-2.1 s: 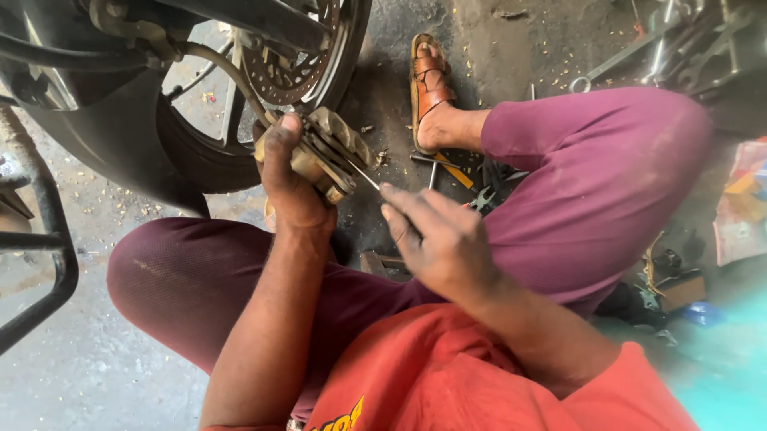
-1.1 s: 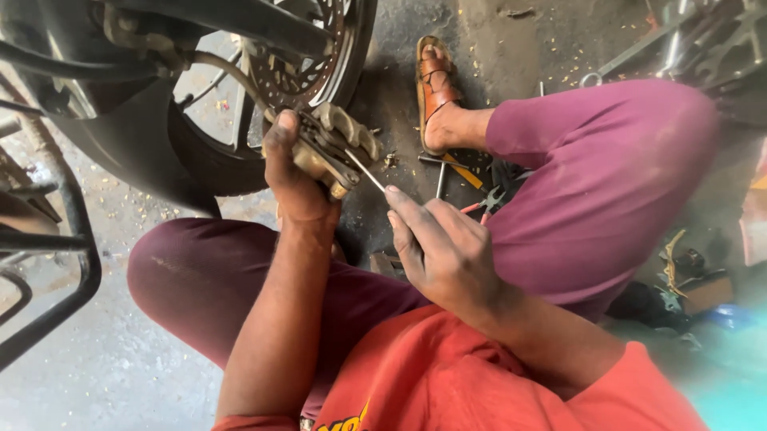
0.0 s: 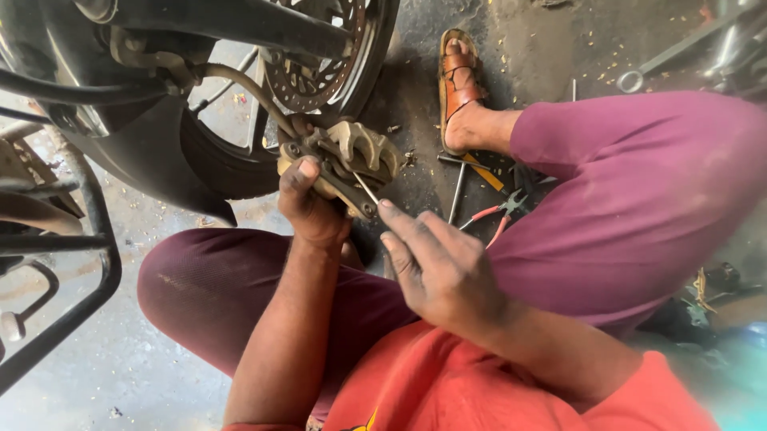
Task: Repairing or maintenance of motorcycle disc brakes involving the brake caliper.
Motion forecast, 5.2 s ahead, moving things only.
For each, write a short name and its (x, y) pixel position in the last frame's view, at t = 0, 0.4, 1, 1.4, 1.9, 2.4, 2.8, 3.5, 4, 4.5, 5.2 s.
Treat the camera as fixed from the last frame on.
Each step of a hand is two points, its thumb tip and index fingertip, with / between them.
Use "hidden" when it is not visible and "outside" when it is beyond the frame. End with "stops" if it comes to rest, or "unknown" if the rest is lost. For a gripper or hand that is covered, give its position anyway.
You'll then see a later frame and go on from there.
brake caliper: (343, 163) (343, 163) (346, 161) (338, 157) (344, 167) (330, 165) (315, 159) (288, 156) (266, 147) (267, 140) (294, 124)
green-handled screwdriver: (375, 200) (374, 214) (368, 204) (392, 198) (397, 198) (406, 199) (386, 180) (332, 185) (294, 171) (300, 165) (331, 153)
left hand: (307, 167)/(329, 128) (311, 173)/(315, 115) (322, 172)/(313, 116) (302, 138)/(334, 118) (314, 147)/(349, 142) (287, 138)/(323, 129) (259, 135)/(281, 126) (248, 125)/(257, 127) (250, 110)/(263, 119) (240, 101)/(257, 114) (336, 134)/(324, 120)
right hand: (389, 238)/(386, 202) (391, 250)/(387, 213) (384, 236)/(378, 198) (411, 228)/(401, 196) (410, 225)/(403, 196) (414, 212)/(416, 202) (365, 184)/(355, 167) (324, 188)/(321, 163) (288, 179)/(277, 148) (296, 170)/(285, 140) (324, 158)/(310, 133)

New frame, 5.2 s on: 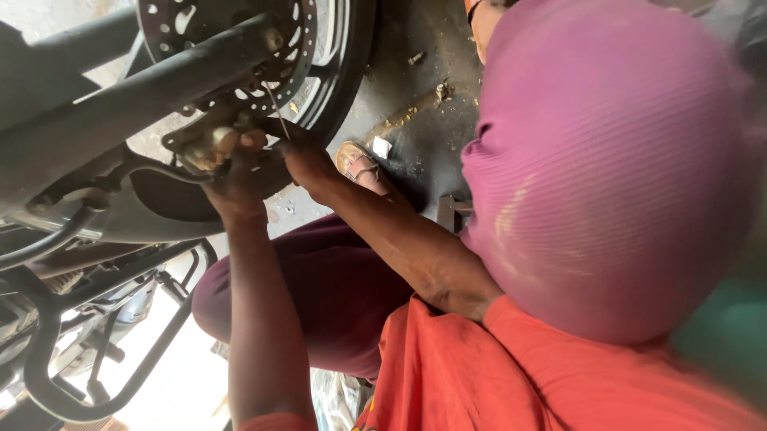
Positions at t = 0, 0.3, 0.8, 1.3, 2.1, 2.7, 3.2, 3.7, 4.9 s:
brake caliper: (211, 140) (220, 146) (221, 122) (221, 131) (205, 128) (204, 135) (207, 147) (219, 154) (219, 153)
green-handled screwdriver: (288, 136) (293, 145) (298, 140) (294, 142) (266, 135) hidden hidden (268, 163) (278, 162)
left hand: (247, 139)/(226, 130) (257, 139)/(232, 135) (236, 149)/(226, 116) (221, 144)/(202, 118) (202, 144)/(189, 119) (209, 148)/(188, 136) (181, 157)/(182, 145) (185, 160)/(186, 139) (190, 158)/(206, 125)
right hand: (277, 148)/(258, 124) (284, 160)/(265, 138) (273, 149)/(269, 134) (270, 152)/(268, 145) (232, 137)/(252, 138) (234, 143)/(250, 149) (237, 152)/(258, 164) (242, 172)/(247, 158) (248, 159)/(235, 130)

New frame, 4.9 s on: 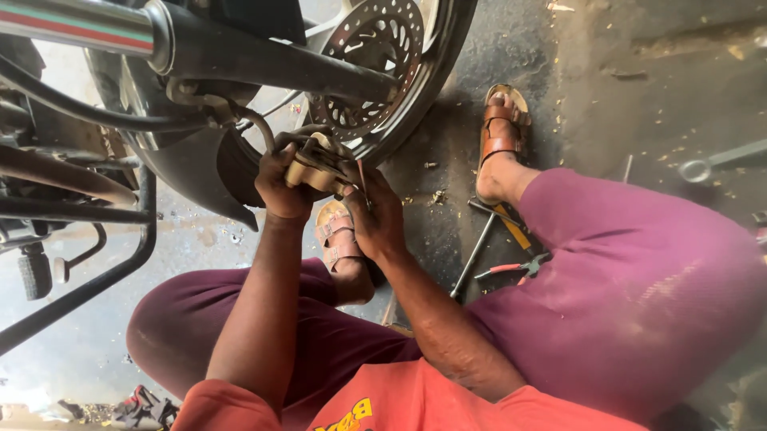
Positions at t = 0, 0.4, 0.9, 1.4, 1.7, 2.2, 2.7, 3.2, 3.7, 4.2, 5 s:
brake caliper: (316, 163) (320, 163) (326, 169) (329, 180) (328, 176) (325, 176) (320, 184) (320, 187) (311, 169) (320, 168) (296, 142)
green-handled screwdriver: (367, 199) (361, 180) (348, 178) (368, 182) (366, 188) (362, 191) (358, 197) (353, 194) (384, 196) (374, 206) (346, 173)
left hand: (283, 150)/(310, 134) (288, 147)/(317, 126) (302, 149)/(331, 138) (304, 157)/(336, 151) (299, 156)/(322, 149) (291, 150)/(319, 143) (290, 151)/(332, 150) (291, 158)/(325, 153) (268, 152)/(301, 133) (273, 154)/(308, 132) (261, 126)/(280, 111)
right hand: (350, 185)/(346, 158) (370, 187)/(364, 168) (362, 197)/(359, 175) (365, 185)/(363, 175) (370, 195)/(367, 183) (370, 204)/(369, 190) (364, 215)/(362, 199) (360, 213)/(360, 201) (363, 191)/(360, 184) (361, 200)/(361, 177) (340, 185)/(329, 142)

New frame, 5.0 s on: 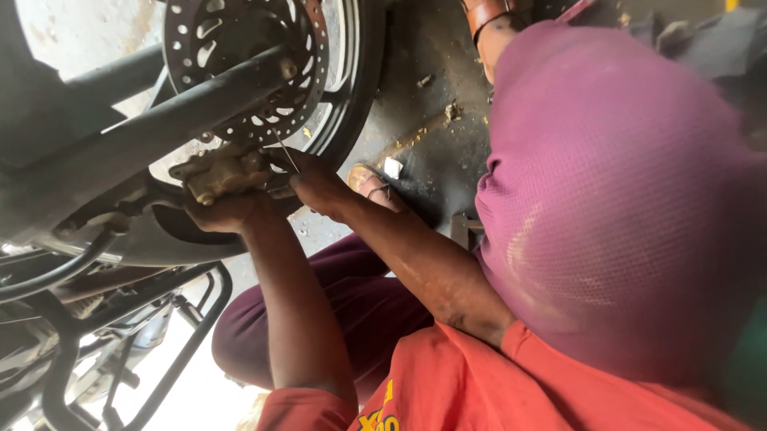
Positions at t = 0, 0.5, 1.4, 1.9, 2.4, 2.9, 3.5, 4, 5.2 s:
brake caliper: (225, 175) (229, 174) (234, 159) (223, 146) (208, 149) (211, 141) (199, 148) (186, 155) (180, 152)
green-handled screwdriver: (296, 169) (304, 167) (312, 166) (307, 155) (295, 182) (290, 156) (278, 147) (283, 166) (286, 159)
left hand: (184, 185)/(191, 158) (189, 191)/(194, 158) (257, 154)/(212, 144) (241, 152)/(197, 138) (222, 160)/(175, 144) (214, 166)/(168, 146) (193, 182)/(153, 170) (188, 200)/(134, 180) (177, 199)/(124, 184)
right hand: (296, 185)/(260, 150) (302, 185)/(263, 146) (291, 183)/(276, 156) (292, 173)/(272, 145) (251, 140)/(253, 143) (270, 137)/(272, 154) (265, 137)/(268, 151) (257, 147)/(263, 161) (249, 140)/(261, 154)

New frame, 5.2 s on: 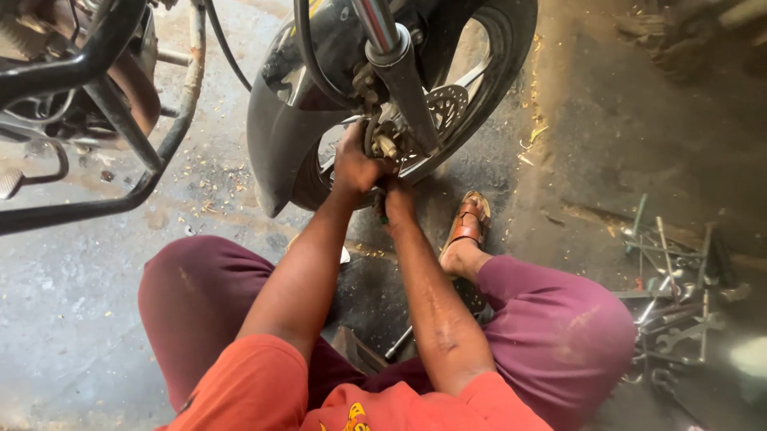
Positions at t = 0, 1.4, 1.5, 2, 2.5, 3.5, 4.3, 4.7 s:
brake caliper: (385, 142) (392, 132) (392, 130) (395, 138) (393, 141) (384, 137) (384, 127) (389, 125)
green-handled screwdriver: (383, 199) (437, 171) (431, 169) (403, 182) (412, 174) (409, 153) (414, 138) (414, 135)
left hand: (392, 164)/(375, 123) (399, 151)/(373, 107) (403, 153)/(374, 109) (399, 159)/(393, 120) (391, 148)/(379, 130) (393, 150)/(382, 120) (390, 131)/(378, 115) (393, 132)/(380, 120)
right hand: (386, 173)/(374, 181) (416, 154)/(406, 161) (415, 155)/(411, 152) (373, 176)/(404, 148) (393, 168)/(398, 161) (399, 147)/(397, 139) (403, 138)/(400, 129) (405, 139)/(405, 131)

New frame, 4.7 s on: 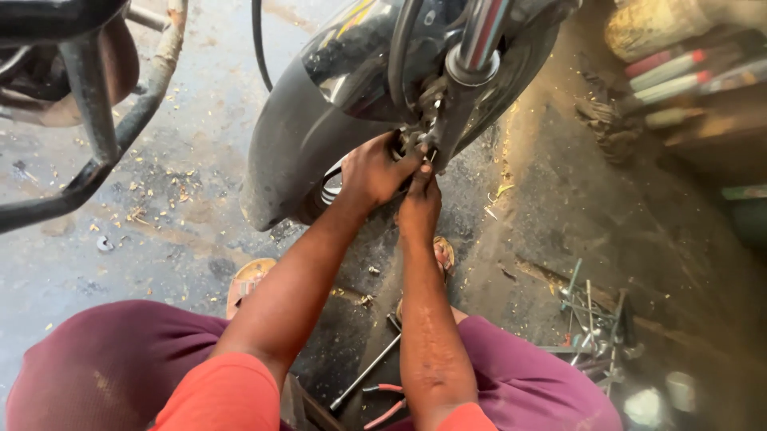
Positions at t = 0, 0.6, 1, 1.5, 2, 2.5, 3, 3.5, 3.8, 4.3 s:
brake caliper: (411, 144) (410, 137) (421, 167) (421, 169) (425, 167) (407, 172) (409, 178) (433, 175) (421, 176) (424, 175)
left hand: (421, 153)/(403, 135) (417, 149)/(402, 138) (422, 165)/(413, 149) (420, 168)/(408, 150) (424, 165)/(416, 153) (404, 171)/(404, 166) (418, 174)/(393, 165) (424, 167)/(422, 158) (420, 163)/(411, 155) (422, 165)/(417, 154)
right hand: (425, 162)/(418, 152) (433, 167)/(425, 165) (475, 138)/(469, 133) (471, 134)/(460, 134) (475, 134)/(460, 143) (479, 135)/(465, 153) (484, 136)/(469, 155) stops

